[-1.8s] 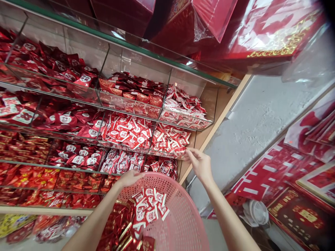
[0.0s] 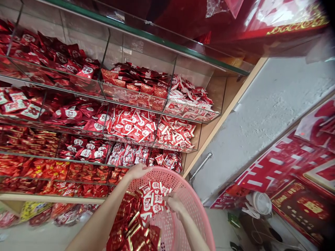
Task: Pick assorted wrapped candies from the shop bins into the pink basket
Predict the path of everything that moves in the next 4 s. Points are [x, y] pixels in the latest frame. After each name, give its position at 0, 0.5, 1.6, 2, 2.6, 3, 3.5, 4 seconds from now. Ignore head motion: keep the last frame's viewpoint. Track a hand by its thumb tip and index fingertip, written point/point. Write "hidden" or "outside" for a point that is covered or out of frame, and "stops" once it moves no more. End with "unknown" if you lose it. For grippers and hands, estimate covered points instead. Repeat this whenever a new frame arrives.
pink plastic basket: [161, 215] [162, 209] [159, 202] [161, 204] [159, 204] [160, 205] [161, 205] [163, 211]
red wrapped candy with white circle: hidden hidden [175, 124] [176, 127] [145, 117] [146, 125] hidden hidden
red and white wrapped candy: hidden hidden hidden hidden hidden hidden [162, 128] [172, 128]
right hand: [164, 198]/[166, 201] [167, 183]/[168, 188] [180, 122]/[177, 124] [181, 130]/[179, 132] [145, 119]/[145, 114] [150, 122]/[149, 115] [165, 126]/[165, 132] [179, 130]/[178, 133]

